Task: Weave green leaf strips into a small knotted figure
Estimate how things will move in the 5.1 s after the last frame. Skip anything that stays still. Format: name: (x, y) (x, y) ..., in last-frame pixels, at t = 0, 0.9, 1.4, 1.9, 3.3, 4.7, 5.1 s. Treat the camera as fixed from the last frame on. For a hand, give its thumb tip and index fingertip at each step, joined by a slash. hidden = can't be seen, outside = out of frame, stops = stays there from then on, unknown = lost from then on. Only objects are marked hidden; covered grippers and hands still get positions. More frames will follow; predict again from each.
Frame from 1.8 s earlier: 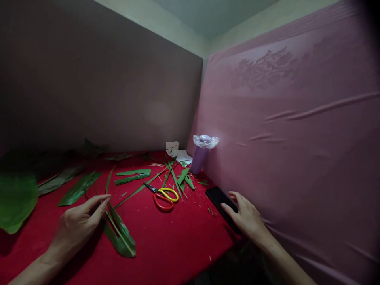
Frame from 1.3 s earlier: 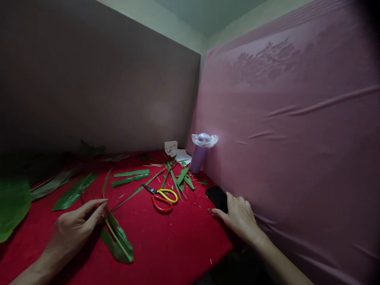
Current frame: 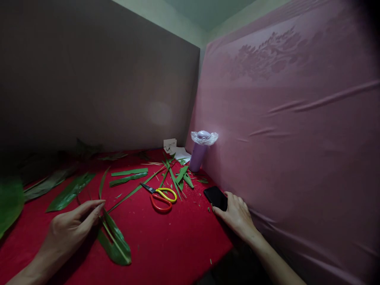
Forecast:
left hand: (103, 208)/(104, 203) (103, 209)/(104, 204) (103, 209)/(105, 203) (101, 208)/(103, 203) (102, 209)/(104, 205) (96, 204)/(99, 201) (89, 201)/(93, 198)
right hand: (216, 205)/(223, 196) (230, 223)/(226, 215) (219, 208)/(222, 196) (177, 230)/(178, 211) (221, 220)/(219, 208) (150, 221)/(148, 225) (115, 218)/(122, 231)

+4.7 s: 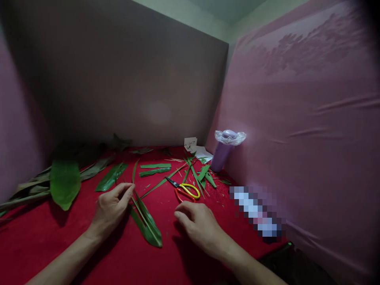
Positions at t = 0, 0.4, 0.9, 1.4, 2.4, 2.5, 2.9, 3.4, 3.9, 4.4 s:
split green leaf with long midrib: (144, 219) (144, 219) (144, 218) (159, 203) (147, 192) (144, 195) (147, 200) (157, 201) (155, 200) (153, 204)
thin green leaf strip: (162, 183) (162, 183) (162, 183) (167, 179) (163, 147) (165, 143) (166, 153) (166, 153) (166, 153) hidden
left hand: (134, 189)/(134, 187) (128, 185)/(129, 183) (128, 185)/(130, 185) (138, 198)/(136, 202) (167, 150)/(162, 152) (174, 147)/(170, 149) (199, 181)/(200, 174) (164, 220)/(170, 202) (158, 204)/(156, 207) (155, 212)/(156, 213)
right hand: (178, 210)/(176, 214) (148, 203)/(153, 216) (150, 214)/(152, 218) (160, 191)/(163, 197) (163, 219)/(164, 218) (164, 219)/(165, 218) (164, 213)/(166, 211) (166, 197)/(166, 202) (158, 195)/(161, 200) (154, 200)/(155, 203)

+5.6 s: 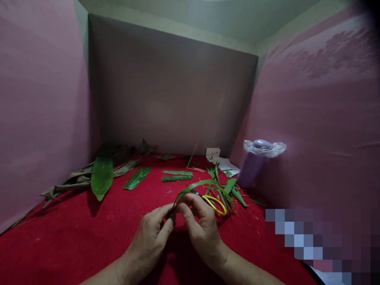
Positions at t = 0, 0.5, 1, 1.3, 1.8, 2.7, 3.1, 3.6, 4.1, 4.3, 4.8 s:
split green leaf with long midrib: (177, 202) (176, 214) (183, 222) (181, 219) (181, 220) (176, 216) (178, 219) (177, 218) (176, 215) (177, 214) (175, 208)
left hand: (177, 217)/(182, 208) (179, 215)/(183, 220) (182, 228)/(188, 239) (182, 221)/(184, 231) (182, 221)/(181, 231) (180, 215)/(179, 223) (182, 220)/(182, 225) (170, 198)/(187, 220) (181, 222)/(186, 217) (180, 221)/(186, 212) (183, 223)/(183, 213)
right hand: (183, 206)/(181, 204) (188, 197)/(181, 196) (195, 186)/(194, 188) (196, 185)/(197, 191) (198, 185)/(200, 189) (187, 200)/(187, 193) (189, 198)/(187, 196) (189, 205)/(178, 205) (187, 210)/(174, 208) (187, 201)/(182, 198) (180, 209)/(178, 199)

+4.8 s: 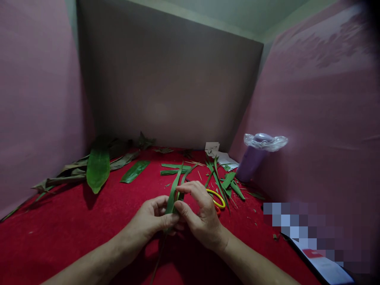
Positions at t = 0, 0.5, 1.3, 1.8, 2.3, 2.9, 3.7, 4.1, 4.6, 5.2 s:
split green leaf with long midrib: (173, 201) (174, 202) (175, 209) (176, 209) (171, 199) (170, 199) (170, 199) (169, 198) (172, 199) (175, 199)
left hand: (181, 216)/(181, 207) (183, 215)/(182, 211) (180, 215)/(184, 212) (179, 214)/(182, 211) (172, 201)/(175, 198) (171, 203)/(173, 200) (172, 204)/(172, 202) (172, 205)/(171, 204) (170, 201)/(175, 196) (176, 208)/(175, 209)
right hand: (179, 202)/(177, 192) (179, 202)/(177, 195) (181, 199)/(178, 195) (185, 195)/(180, 189) (185, 195)/(183, 208) (176, 206)/(174, 203) (171, 207)/(170, 208) (171, 210)/(170, 213) (172, 205)/(172, 206) (171, 210)/(179, 207)

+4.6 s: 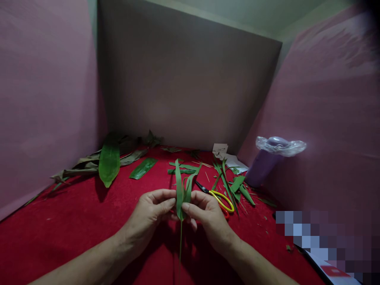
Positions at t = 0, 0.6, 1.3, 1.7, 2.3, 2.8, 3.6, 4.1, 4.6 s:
split green leaf with long midrib: (182, 198) (185, 198) (182, 198) (179, 195) (180, 190) (172, 184) (165, 173) (168, 178) (173, 189)
left hand: (181, 199)/(185, 195) (186, 207)/(185, 208) (186, 205)/(179, 210) (183, 204)/(182, 210) (177, 194)/(181, 205) (166, 183)/(172, 191) (151, 176)/(161, 168) (161, 183)/(160, 183) (169, 193)/(168, 193)
right hand: (183, 203)/(181, 205) (181, 209)/(189, 206) (179, 207)/(186, 207) (181, 202)/(182, 204) (185, 196)/(184, 203) (195, 188)/(188, 199) (191, 190)/(183, 203) (209, 178)/(201, 181) (211, 182)/(199, 190)

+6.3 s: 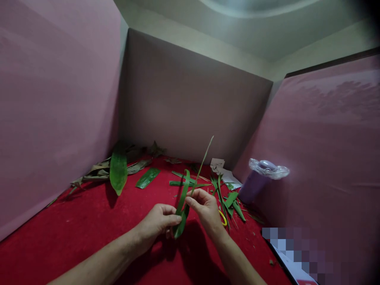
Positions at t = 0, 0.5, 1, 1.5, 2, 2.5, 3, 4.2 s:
split green leaf with long midrib: (183, 207) (182, 211) (181, 213) (182, 214) (178, 211) (177, 205) (178, 201) (173, 197)
left hand: (184, 217)/(180, 223) (184, 219)/(179, 223) (183, 220)/(179, 224) (181, 220)/(177, 225) (181, 214)/(176, 220) (179, 200)/(181, 211) (182, 210)/(181, 209) (178, 203)/(175, 203)
right hand: (187, 197)/(188, 199) (188, 203)/(187, 202) (188, 203)/(186, 203) (194, 198)/(196, 194) (193, 204)/(191, 202) (189, 212)/(180, 203) (188, 216)/(177, 207) (175, 219)/(179, 213)

